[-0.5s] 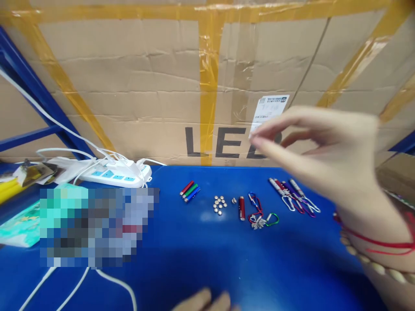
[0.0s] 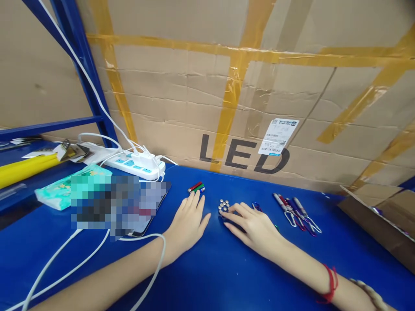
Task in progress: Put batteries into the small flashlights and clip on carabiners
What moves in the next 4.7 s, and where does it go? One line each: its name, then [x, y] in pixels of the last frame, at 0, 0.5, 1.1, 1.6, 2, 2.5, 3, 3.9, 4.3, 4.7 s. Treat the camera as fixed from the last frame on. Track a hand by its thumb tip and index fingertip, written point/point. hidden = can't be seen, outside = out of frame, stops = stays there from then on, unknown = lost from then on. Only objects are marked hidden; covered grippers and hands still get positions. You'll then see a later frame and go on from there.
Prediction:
blue mini flashlight: [200, 199] [200, 203] [222, 225] [225, 240] [227, 250] [228, 253] [225, 243] [223, 233] [227, 245] [230, 254]
silver button battery: [220, 214] [231, 225] [238, 237] [242, 245] [245, 248] [239, 257] hidden hidden hidden hidden
silver button battery: [222, 210] [222, 210] [222, 210] [222, 210] [222, 210] [222, 210] [222, 210] [238, 236] [247, 239] [244, 249]
left hand: [207, 213]/[205, 197] [199, 207]/[205, 201] [231, 233]/[225, 230] [230, 240]/[230, 236] [235, 250]/[243, 250] [235, 253]/[243, 254] [231, 244]/[235, 242] [229, 238]/[232, 234] [231, 245]/[241, 245] [233, 253]/[244, 257]
right hand: [228, 221]/[221, 214] [239, 227]/[232, 222] [248, 242]/[238, 235] [247, 245]/[245, 244] [258, 254]/[255, 247] [252, 262]/[246, 257] [248, 253]/[242, 231] [240, 235]/[240, 234] [255, 243]/[250, 238] [260, 260]/[251, 255]

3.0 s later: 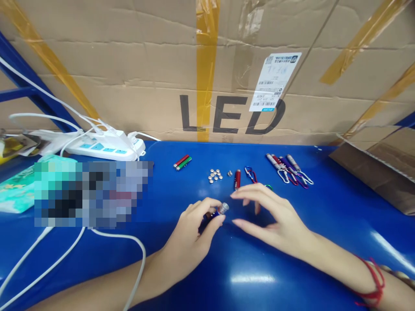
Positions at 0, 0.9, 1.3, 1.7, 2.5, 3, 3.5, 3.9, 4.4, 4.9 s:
blue mini flashlight: [216, 213] [214, 203] [218, 214] [221, 223] [218, 217] [218, 213] [225, 231] [217, 220] [214, 219] [215, 224]
silver button battery: [211, 181] [230, 203] [239, 207] [235, 217] hidden hidden hidden hidden hidden hidden
silver button battery: [220, 177] [220, 177] [220, 177] [220, 177] [220, 177] [220, 178] [231, 205] [231, 210] [229, 222] [229, 217]
left hand: [221, 215]/[225, 212] [218, 210]/[221, 204] [220, 216]/[231, 214] [223, 223]/[235, 225] [220, 217]/[227, 222] [220, 214]/[226, 221] [231, 234]/[233, 235] [225, 220]/[227, 218] [222, 218]/[222, 214] [224, 224]/[226, 221]
right hand: [239, 220]/[232, 200] [231, 202]/[232, 201] [246, 210]/[240, 206] [252, 227]/[242, 224] [243, 217]/[233, 203] [225, 191]/[220, 177] [233, 204]/[233, 203] [235, 210]/[231, 210] [232, 222]/[232, 222] [239, 225]/[234, 218]

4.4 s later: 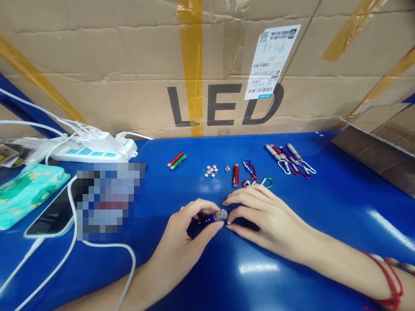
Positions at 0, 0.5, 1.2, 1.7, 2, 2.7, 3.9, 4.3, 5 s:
blue mini flashlight: [213, 219] [214, 224] [212, 218] [208, 214] [208, 213] [207, 213] [203, 209] [200, 207] [203, 209]
silver flashlight end cap: hidden hidden hidden [246, 185] [243, 196] [233, 191] [229, 212] [234, 210] [232, 213]
left hand: [219, 220]/[220, 215] [222, 226]/[225, 223] [219, 219]/[222, 217] [215, 214]/[219, 214] [215, 213]/[218, 213] [214, 210]/[222, 220] [210, 209]/[216, 212] [205, 202]/[215, 205] [212, 205]/[218, 206]
right hand: [231, 223]/[231, 223] [238, 227]/[231, 221] [240, 207]/[232, 197] [241, 190]/[241, 181] [240, 198]/[242, 194] [243, 203]/[240, 189] [233, 213]/[224, 209] [235, 213]/[225, 208] [236, 214]/[228, 212]

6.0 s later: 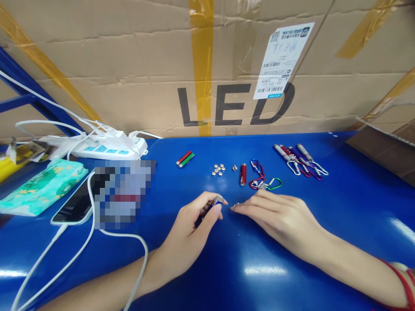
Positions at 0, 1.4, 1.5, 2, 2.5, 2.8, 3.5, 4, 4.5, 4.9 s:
blue mini flashlight: [211, 207] [217, 215] [218, 217] [226, 227] [227, 228] [227, 225] [220, 215] [225, 227] [226, 228] [223, 224]
silver flashlight end cap: [236, 206] [239, 208] [235, 213] [239, 228] [239, 227] [237, 224] [235, 213] [239, 228] [239, 229] [237, 224]
left hand: [220, 202]/[226, 208] [226, 215]/[236, 216] [228, 216]/[239, 215] [229, 229]/[236, 239] [231, 229]/[237, 234] [231, 229]/[239, 229] [226, 217]/[237, 214] [230, 228]/[240, 230] [227, 226]/[231, 238] [229, 227]/[234, 225]
right hand: [248, 213]/[235, 211] [247, 209]/[242, 209] [246, 215]/[241, 215] [236, 227]/[241, 232] [234, 231]/[244, 236] [235, 228]/[248, 232] [244, 222]/[239, 216] [249, 221]/[246, 230] [235, 229]/[240, 230] [235, 227]/[240, 225]

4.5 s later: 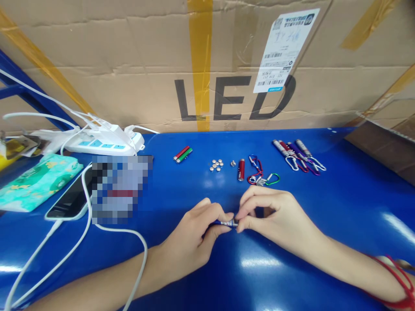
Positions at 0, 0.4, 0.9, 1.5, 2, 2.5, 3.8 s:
blue mini flashlight: [223, 223] [221, 219] [221, 224] [223, 224] [220, 220] [216, 212] [215, 182]
silver flashlight end cap: [236, 224] [235, 219] [235, 223] [234, 223] [235, 217] [229, 206] [218, 171]
left hand: [225, 221]/[229, 232] [226, 221]/[232, 219] [228, 225]/[227, 228] [225, 224]/[223, 232] [228, 221]/[236, 215] [224, 214]/[231, 201] [225, 177]/[224, 196]
right hand: [233, 223]/[237, 224] [232, 222]/[237, 220] [233, 224]/[238, 222] [232, 222]/[237, 226] [232, 215]/[240, 220] [261, 161]/[259, 155] [253, 161]/[247, 160]

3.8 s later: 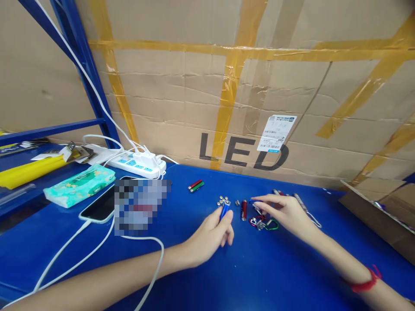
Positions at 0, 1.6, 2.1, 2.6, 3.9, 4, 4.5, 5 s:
blue mini flashlight: [224, 213] [225, 228] [225, 227] [228, 229] [235, 238] [235, 238] [232, 234] [236, 242]
blue carabiner: [257, 207] hidden hidden [240, 246] [253, 227] [253, 227] [252, 226] [264, 244]
silver flashlight end cap: [227, 204] [231, 217] [231, 219] [238, 225] [246, 233] [246, 233] [243, 230] [248, 245]
left hand: [232, 210]/[230, 228] [243, 238]/[229, 238] [241, 234]/[226, 238] [240, 235]/[229, 245] [243, 238]/[245, 243] [243, 239]/[245, 243] [240, 233]/[242, 242] [244, 246]/[247, 251]

